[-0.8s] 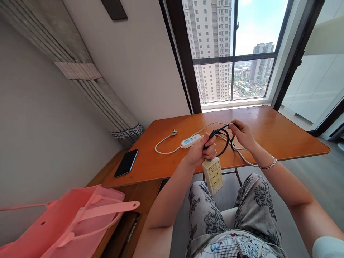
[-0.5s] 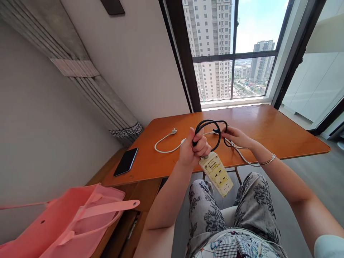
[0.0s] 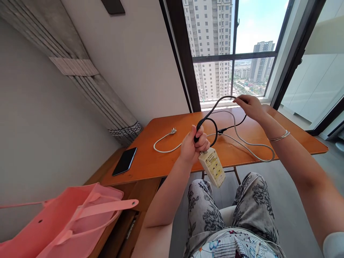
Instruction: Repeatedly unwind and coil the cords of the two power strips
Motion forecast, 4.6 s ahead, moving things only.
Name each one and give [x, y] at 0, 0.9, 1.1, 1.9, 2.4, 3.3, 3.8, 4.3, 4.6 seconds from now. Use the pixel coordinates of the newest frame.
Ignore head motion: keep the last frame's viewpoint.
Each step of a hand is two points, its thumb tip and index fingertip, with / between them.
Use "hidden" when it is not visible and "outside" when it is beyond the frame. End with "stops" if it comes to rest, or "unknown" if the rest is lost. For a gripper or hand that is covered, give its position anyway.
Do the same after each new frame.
cream power strip with black cord: [212, 166] [210, 165] [211, 165] [212, 167] [215, 168] [218, 166] [210, 158] [216, 163] [217, 175]
left hand: [192, 118]/[194, 138] [200, 122]/[199, 138] [203, 124]/[202, 140] [207, 127]/[204, 142] [205, 124]/[203, 141] [200, 126]/[201, 145] [193, 128]/[198, 140] unknown
right hand: [234, 100]/[233, 105] [235, 120]/[232, 119] [240, 120]/[239, 121] [242, 126]/[243, 127] [239, 123]/[236, 120] [221, 147]/[216, 143] [226, 158]/[219, 150] [216, 146]/[210, 140] [211, 136]/[210, 125]

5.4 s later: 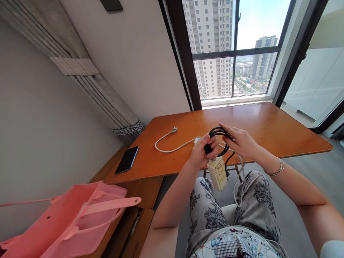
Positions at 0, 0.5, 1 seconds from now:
right hand: [224, 137]/[216, 124] [221, 138]/[214, 134] [222, 139]/[221, 135]

